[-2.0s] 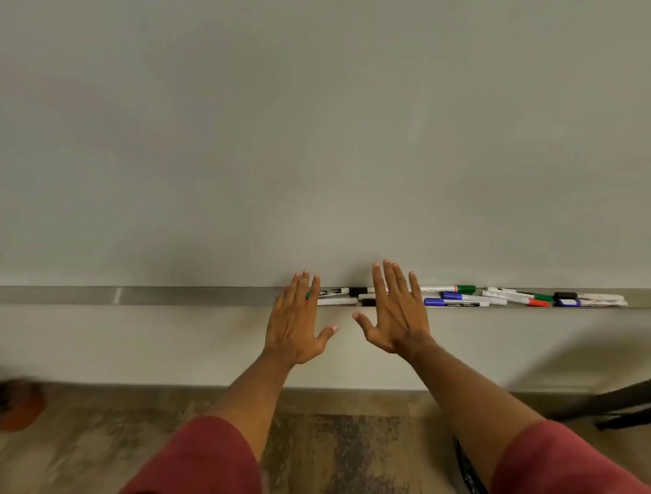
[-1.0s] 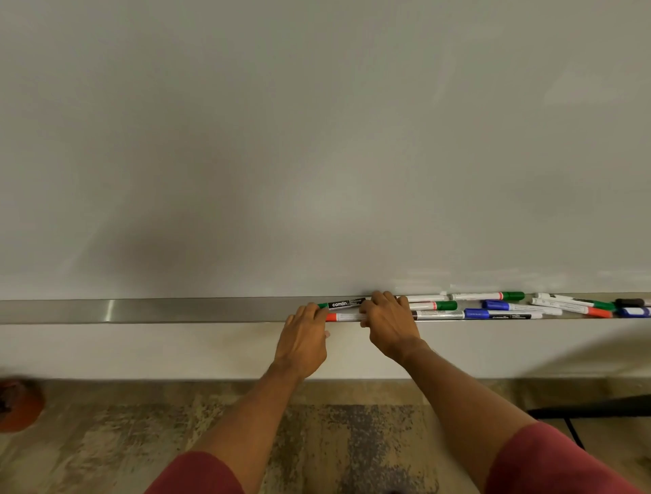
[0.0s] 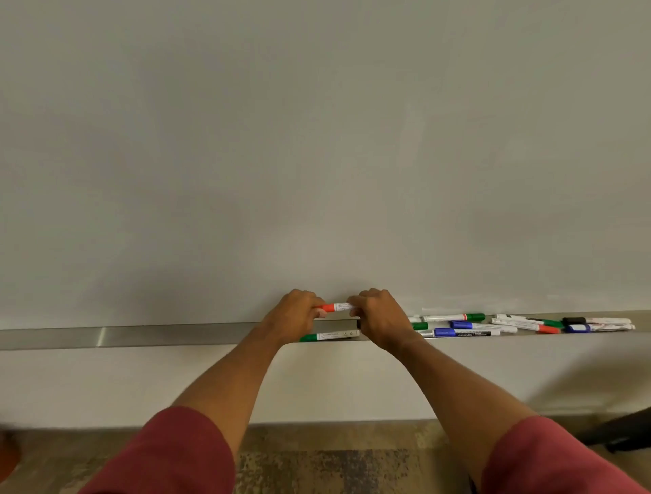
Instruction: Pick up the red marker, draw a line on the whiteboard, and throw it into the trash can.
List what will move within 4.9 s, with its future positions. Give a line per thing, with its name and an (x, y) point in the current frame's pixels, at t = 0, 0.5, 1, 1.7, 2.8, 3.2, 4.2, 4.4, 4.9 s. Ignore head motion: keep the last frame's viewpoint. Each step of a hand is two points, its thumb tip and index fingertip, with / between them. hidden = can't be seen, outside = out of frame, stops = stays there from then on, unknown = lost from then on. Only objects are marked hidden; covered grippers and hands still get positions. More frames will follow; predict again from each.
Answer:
red marker: (344, 307) (391, 299) (367, 217) outside outside outside outside outside outside
red marker cap: (327, 308) (270, 300) (310, 214) outside outside outside outside outside outside
left hand: (322, 308)/(327, 304) (269, 296)/(270, 306) (311, 219)/(309, 206) outside outside outside outside outside outside
right hand: (360, 311)/(348, 307) (404, 306)/(390, 301) (372, 227)/(369, 209) outside outside outside outside outside outside

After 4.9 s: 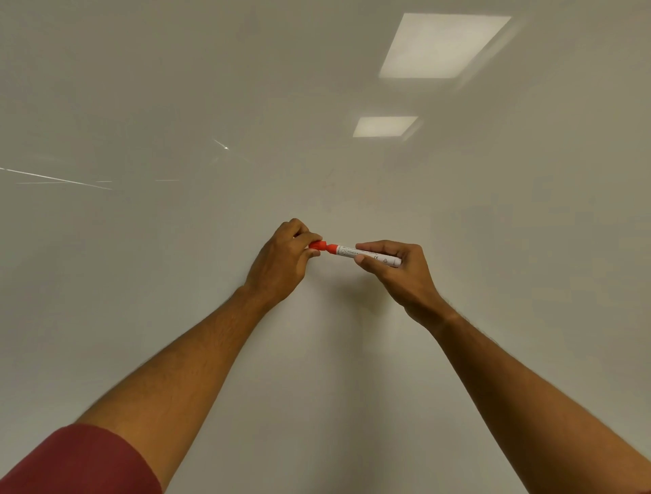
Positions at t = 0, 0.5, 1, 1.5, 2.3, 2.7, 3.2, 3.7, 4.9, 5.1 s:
red marker: (358, 254) (358, 275) (365, 286) (449, 370) outside outside outside outside stops
red marker cap: (317, 245) (340, 271) (351, 282) (430, 363) outside outside outside outside stops
left hand: (314, 254)/(315, 240) (327, 278)/(328, 267) (334, 299)/(331, 282) (410, 394)/(394, 337) outside outside outside outside outside outside
right hand: (359, 255)/(357, 248) (359, 279)/(358, 269) (366, 295)/(366, 285) (442, 388)/(446, 376) outside outside outside outside outside outside

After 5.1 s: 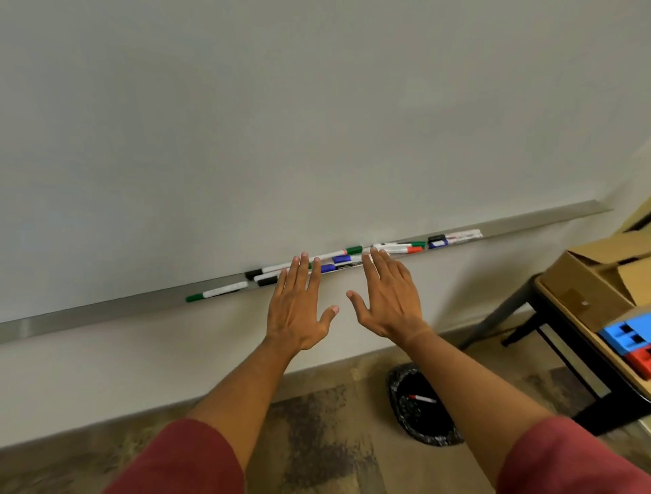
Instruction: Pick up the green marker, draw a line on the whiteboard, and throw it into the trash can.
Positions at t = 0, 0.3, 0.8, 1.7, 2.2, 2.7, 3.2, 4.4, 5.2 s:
green marker: (217, 291) (217, 291) (217, 291) (212, 295) (200, 281) (186, 228) (77, 33) outside outside
green marker cap: (194, 297) (194, 297) (194, 297) (199, 298) (185, 284) (140, 238) (27, 59) outside outside
left hand: (338, 303)/(314, 256) (261, 304)/(233, 258) (192, 318)/(168, 277) (182, 310)/(164, 279) (177, 287)/(180, 276) (136, 242)/(132, 233) (15, 65)/(4, 41) outside outside
right hand: (348, 288)/(366, 252) (272, 289)/(290, 251) (197, 309)/(220, 273) (223, 297)/(218, 287) (210, 281)/(203, 276) (189, 230)/(186, 226) (63, 34)/(66, 19) outside outside

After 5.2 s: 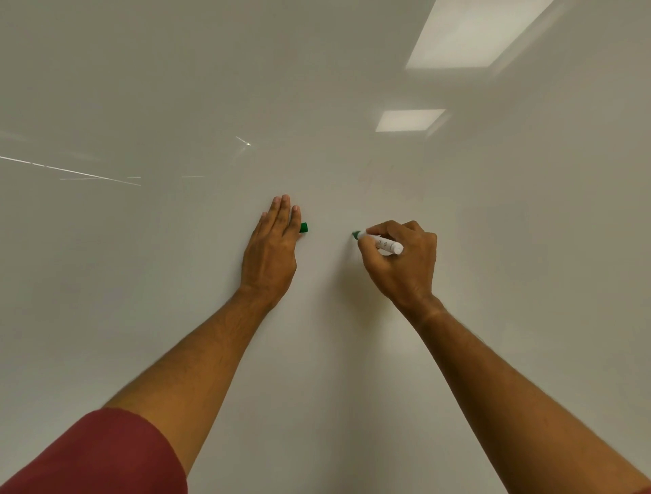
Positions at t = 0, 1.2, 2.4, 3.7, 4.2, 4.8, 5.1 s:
green marker: (378, 242) (355, 274) (386, 333) outside outside outside outside
green marker cap: (303, 227) (314, 267) (364, 333) outside outside outside outside
left hand: (280, 244)/(289, 210) (305, 281)/(309, 262) (345, 355)/(349, 341) outside outside outside outside
right hand: (367, 230)/(365, 231) (357, 278)/(359, 269) (395, 354)/(388, 341) outside outside outside outside

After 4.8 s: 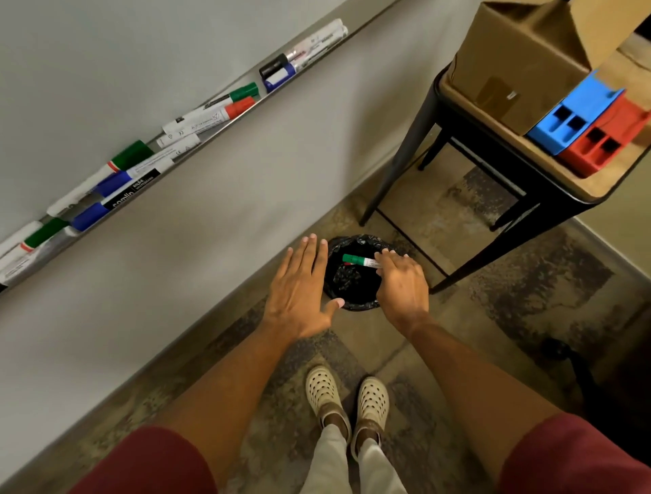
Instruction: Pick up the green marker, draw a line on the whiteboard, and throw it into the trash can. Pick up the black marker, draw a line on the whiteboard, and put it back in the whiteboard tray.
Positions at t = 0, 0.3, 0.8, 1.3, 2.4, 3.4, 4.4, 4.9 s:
green marker: (367, 262) (357, 278) (357, 278) (357, 278) (357, 278) (357, 278) (357, 278) hidden
black marker: (33, 259) (33, 259) (33, 259) (33, 259) (33, 259) (33, 259) outside outside
green marker cap: (353, 259) (347, 282) (347, 282) (347, 282) hidden hidden hidden hidden
left hand: (343, 296)/(321, 236) (343, 293)/(323, 233) (349, 300)/(331, 234) (339, 302)/(305, 231) outside outside outside outside
right hand: (390, 282)/(383, 256) (392, 275)/(391, 242) (397, 274)/(398, 240) (367, 278)/(383, 230) outside (28, 266)/(26, 239) outside outside

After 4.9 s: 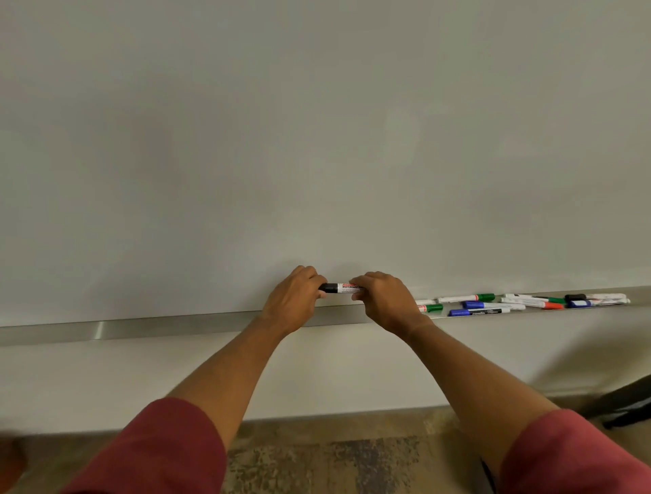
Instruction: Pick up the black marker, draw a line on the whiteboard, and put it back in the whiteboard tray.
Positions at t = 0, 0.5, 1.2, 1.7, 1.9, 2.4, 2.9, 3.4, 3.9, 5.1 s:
black marker: (348, 287) (326, 282) (343, 178) outside outside outside outside outside outside (320, 57)
black marker cap: (329, 288) (269, 284) (266, 187) outside outside outside outside outside outside (270, 51)
left hand: (322, 290)/(323, 285) (259, 286)/(259, 291) (253, 194)/(260, 176) outside outside outside outside outside outside (258, 66)/(257, 44)
right hand: (355, 290)/(348, 283) (351, 292)/(336, 288) (340, 180)/(345, 169) outside outside outside outside outside outside (322, 51)/(325, 36)

